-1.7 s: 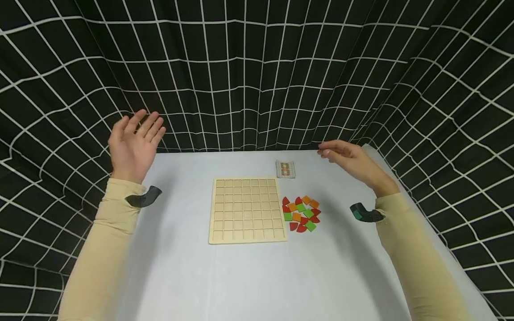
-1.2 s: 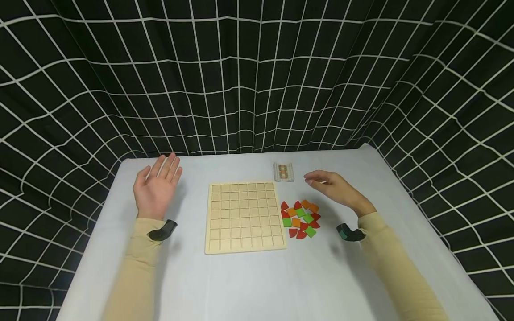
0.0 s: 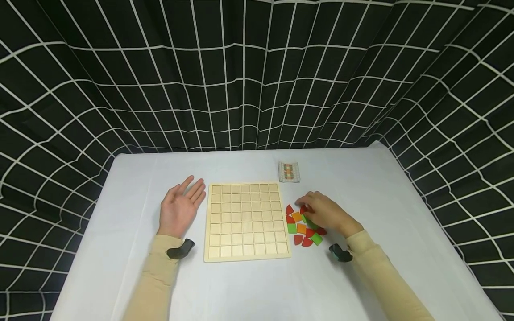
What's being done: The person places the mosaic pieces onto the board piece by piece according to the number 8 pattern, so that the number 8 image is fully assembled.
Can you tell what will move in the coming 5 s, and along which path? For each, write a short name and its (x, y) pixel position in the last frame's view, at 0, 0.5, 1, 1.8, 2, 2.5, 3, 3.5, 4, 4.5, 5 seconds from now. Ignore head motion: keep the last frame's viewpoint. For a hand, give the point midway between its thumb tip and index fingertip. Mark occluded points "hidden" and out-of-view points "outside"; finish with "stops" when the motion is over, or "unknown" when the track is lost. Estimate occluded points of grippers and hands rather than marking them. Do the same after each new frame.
red quarter-circle mosaic piece: (303, 210) (306, 206) (290, 182) (262, 177) (260, 178) (253, 185) (253, 188) stops
right hand: (304, 210) (308, 207) (294, 181) (267, 174) (265, 175) (258, 181) (257, 185) (258, 186) (259, 184) (270, 176) (303, 182)

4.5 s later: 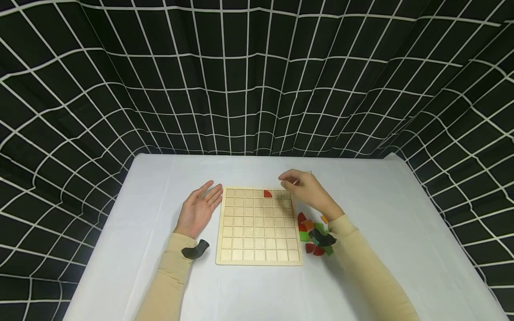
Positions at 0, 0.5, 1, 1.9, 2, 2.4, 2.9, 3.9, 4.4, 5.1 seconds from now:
orange square mosaic piece: (325, 218) (325, 218) (325, 218) (327, 219) (327, 219) (326, 218) (327, 215) (327, 216) (327, 213) (314, 194)
right hand: (285, 181) (318, 190) (331, 202) (329, 221) (329, 221) (330, 219) (331, 216) (330, 220) (330, 215) (317, 194)

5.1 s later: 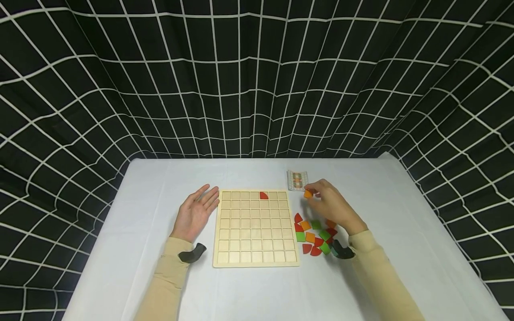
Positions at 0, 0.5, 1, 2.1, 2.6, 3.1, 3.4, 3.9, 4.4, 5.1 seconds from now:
orange square mosaic piece: (308, 194) (289, 181) (273, 177) (255, 192) stops
right hand: (311, 194) (292, 180) (277, 179) (259, 192) (258, 195) (258, 195) (258, 195) (259, 195) (268, 185) (301, 196)

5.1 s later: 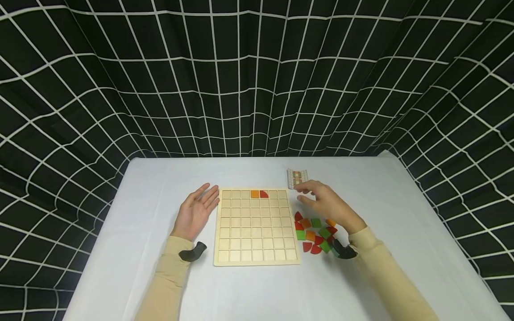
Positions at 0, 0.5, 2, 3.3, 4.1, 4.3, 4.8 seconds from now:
red quarter-circle mosaic piece: (298, 217) (298, 217) (300, 205) (252, 181) (243, 188) (243, 191) (245, 194)
right hand: (301, 194) (302, 211) (303, 206) (258, 178) (249, 185) (249, 186) (250, 189)

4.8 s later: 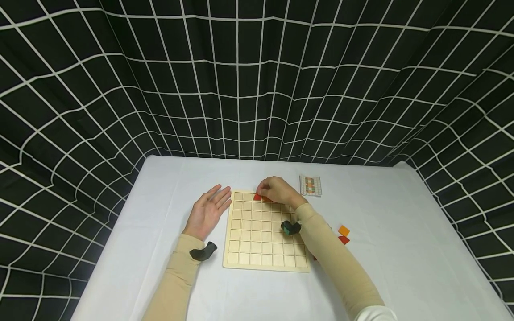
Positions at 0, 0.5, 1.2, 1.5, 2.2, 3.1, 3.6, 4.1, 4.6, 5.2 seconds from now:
green square mosaic piece: (328, 231) (328, 231) (328, 231) (328, 231) (328, 231) (328, 231) (328, 231) (328, 231) (329, 230) (315, 204)
right hand: (263, 193) (263, 194) (265, 189) (271, 186) (299, 196) (331, 218) (328, 226) (329, 232) (330, 231) (320, 203)

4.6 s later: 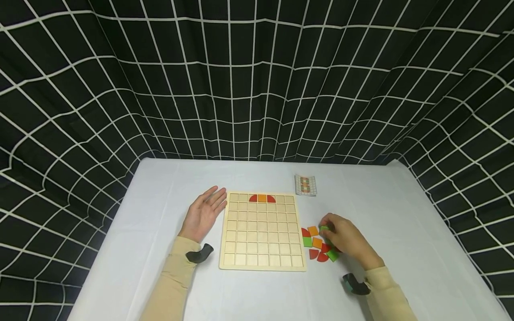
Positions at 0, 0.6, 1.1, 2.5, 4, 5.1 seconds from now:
green square mosaic piece: (324, 229) (310, 203) (293, 192) (278, 198) (272, 206) (272, 207)
right hand: (325, 230) (315, 202) (300, 190) (284, 196) (276, 205) (277, 203)

